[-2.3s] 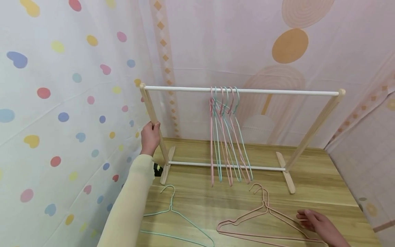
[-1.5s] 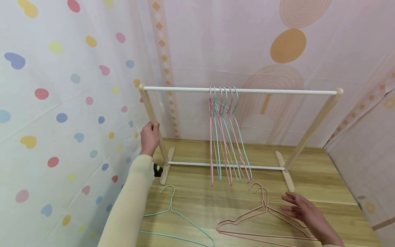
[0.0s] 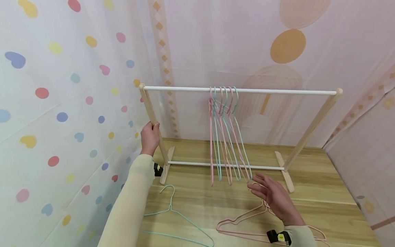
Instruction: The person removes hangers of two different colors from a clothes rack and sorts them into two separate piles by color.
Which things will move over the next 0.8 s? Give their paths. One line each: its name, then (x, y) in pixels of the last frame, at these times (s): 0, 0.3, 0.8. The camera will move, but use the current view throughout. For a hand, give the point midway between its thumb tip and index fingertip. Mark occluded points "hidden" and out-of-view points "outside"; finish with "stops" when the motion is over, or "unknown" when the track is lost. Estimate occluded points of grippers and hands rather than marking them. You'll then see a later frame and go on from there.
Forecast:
right hand: (249, 174) (248, 168) (241, 159)

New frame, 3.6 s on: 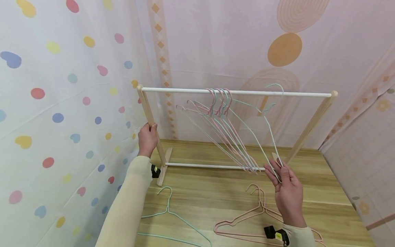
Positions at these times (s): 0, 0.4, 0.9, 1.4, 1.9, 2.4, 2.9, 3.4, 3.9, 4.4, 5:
teal wire hanger: (259, 127) (271, 131) (283, 141) (282, 152) (267, 164) (251, 172) (228, 178) (205, 186) (185, 194) (172, 203) (167, 217)
right hand: (271, 162) (283, 170) (295, 181) (294, 190) (286, 197) (271, 200) (251, 202) (233, 206) (213, 209) (198, 214) (192, 223)

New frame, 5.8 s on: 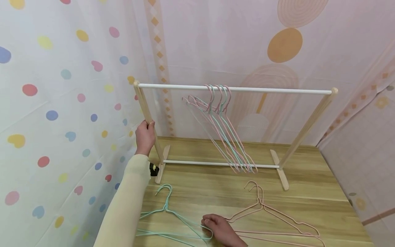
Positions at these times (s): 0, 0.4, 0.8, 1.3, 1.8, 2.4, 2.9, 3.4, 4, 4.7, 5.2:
right hand: (195, 218) (197, 216) (201, 211) (210, 202) (225, 190) (242, 177) (246, 167) (241, 155) (239, 154) (241, 153) (245, 152)

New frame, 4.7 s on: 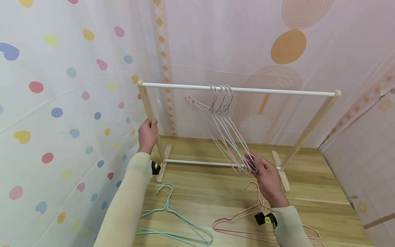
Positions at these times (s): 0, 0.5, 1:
right hand: (243, 153) (247, 153) (253, 152)

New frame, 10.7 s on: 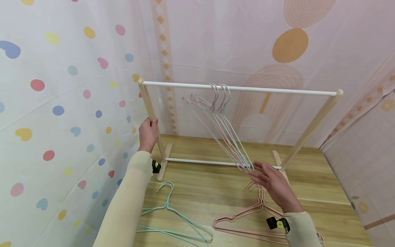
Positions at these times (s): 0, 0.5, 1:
right hand: (249, 162) (241, 156) (235, 155)

